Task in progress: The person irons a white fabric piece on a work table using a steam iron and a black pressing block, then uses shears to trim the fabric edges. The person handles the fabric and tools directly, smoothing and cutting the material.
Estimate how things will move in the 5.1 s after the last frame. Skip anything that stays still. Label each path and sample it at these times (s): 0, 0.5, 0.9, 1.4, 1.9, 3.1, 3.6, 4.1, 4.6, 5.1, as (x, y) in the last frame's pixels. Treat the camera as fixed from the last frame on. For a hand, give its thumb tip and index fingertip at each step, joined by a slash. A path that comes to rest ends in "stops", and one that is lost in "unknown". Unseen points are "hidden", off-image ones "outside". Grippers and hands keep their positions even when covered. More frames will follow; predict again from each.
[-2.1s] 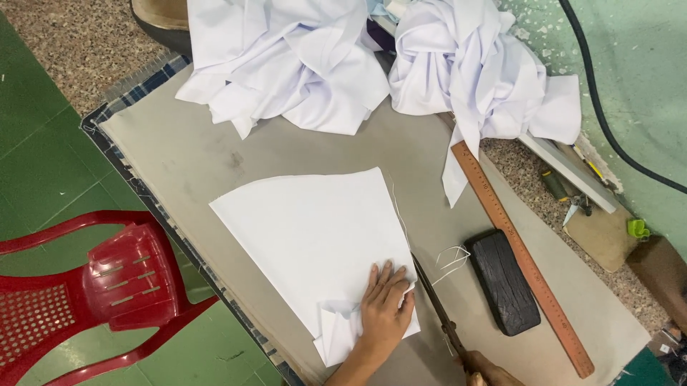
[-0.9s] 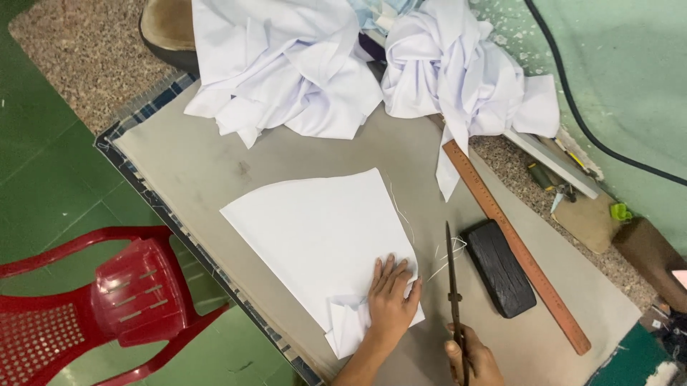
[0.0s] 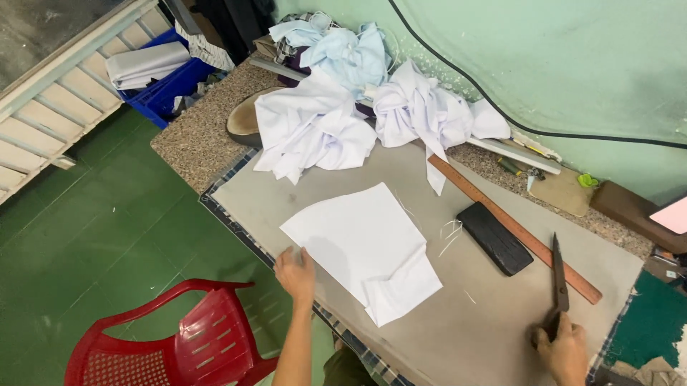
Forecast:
white fabric sleeve piece: (363, 247) (367, 240) (358, 247) (430, 225) (350, 293) (364, 245) stops
large dark metal shears: (560, 292) (544, 278) (544, 278) (544, 278) (544, 278) (563, 295) outside outside (355, 385) (355, 377)
left hand: (305, 249)/(292, 247) (322, 228)/(318, 228) (359, 223)/(352, 186) (314, 198)/(318, 197) (275, 218)/(276, 223) (394, 301)/(407, 270) (399, 312)/(412, 282) stops
right hand: (538, 328)/(561, 313) (373, 250)/(376, 224) (357, 187)/(349, 181) (470, 283)/(480, 275) (445, 320)/(441, 316) (532, 343)/(564, 322) outside outside outside outside

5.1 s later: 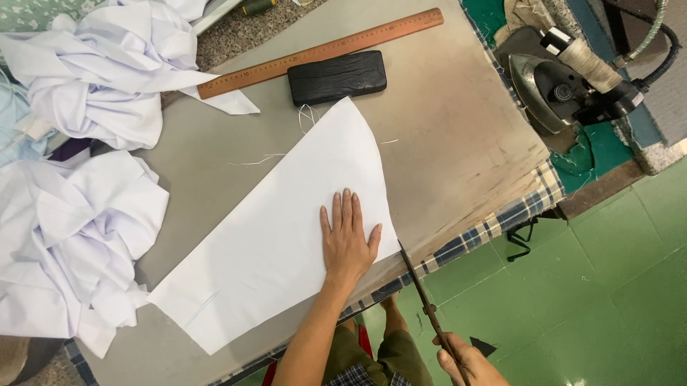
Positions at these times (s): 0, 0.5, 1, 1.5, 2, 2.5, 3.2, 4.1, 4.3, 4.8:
large dark metal shears: (429, 309) (430, 310) (428, 303) (426, 300) (417, 298) (414, 295) (406, 290) (396, 278) (393, 277) (392, 272)
right hand: (436, 349)/(427, 347) (439, 351)/(428, 348) (435, 345)/(427, 344) (434, 339)/(425, 338) (418, 337)/(413, 343) (417, 335)/(409, 336) (409, 331)/(402, 331) (396, 319)/(391, 323) (393, 317)/(390, 328) (393, 310)/(387, 318)

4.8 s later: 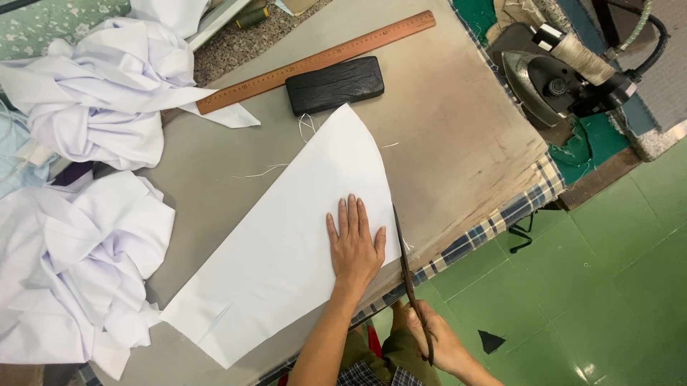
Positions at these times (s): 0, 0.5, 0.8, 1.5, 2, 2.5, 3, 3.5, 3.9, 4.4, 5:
large dark metal shears: (407, 276) (405, 272) (418, 275) (445, 312) (424, 295) (410, 274) (406, 275) (401, 257) (400, 257) (401, 252) (400, 239)
left hand: (383, 228)/(360, 200) (383, 228)/(360, 200) (383, 228)/(360, 200) (409, 268)/(379, 231) (381, 250)/(385, 233) stops
right hand: (406, 311)/(400, 319) (403, 308)/(405, 323) (429, 311)/(409, 309) (472, 317)/(458, 315) (440, 326)/(425, 330) (419, 308)/(404, 312) (410, 306)/(396, 314) (396, 288)/(392, 286) (391, 292)/(387, 288) (396, 285)/(395, 280) (401, 274)/(394, 279)

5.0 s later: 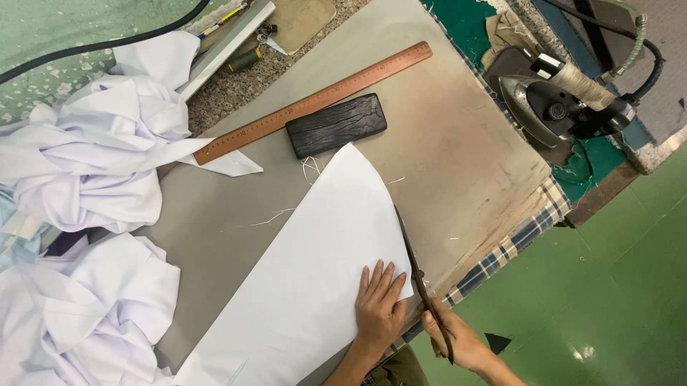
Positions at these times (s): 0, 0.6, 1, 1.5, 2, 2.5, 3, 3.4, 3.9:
large dark metal shears: (416, 274) (416, 277) (417, 266) (418, 264) (413, 254) (416, 250) (416, 246) (413, 241) (431, 231)
left hand: (399, 292)/(405, 273) (397, 292)/(404, 273) (399, 292)/(405, 274) (402, 293)/(405, 274) (399, 293)/(406, 276) (396, 294)/(405, 276) (397, 293)/(405, 276) (397, 295)/(405, 276) (358, 181)/(348, 154)
right hand: (422, 314)/(413, 315) (418, 318)/(413, 323) (422, 307)/(413, 306) (429, 304)/(417, 303) (418, 294)/(416, 300) (423, 288)/(415, 290) (427, 285)/(422, 291) (421, 277)/(416, 284) (446, 269)/(439, 272)

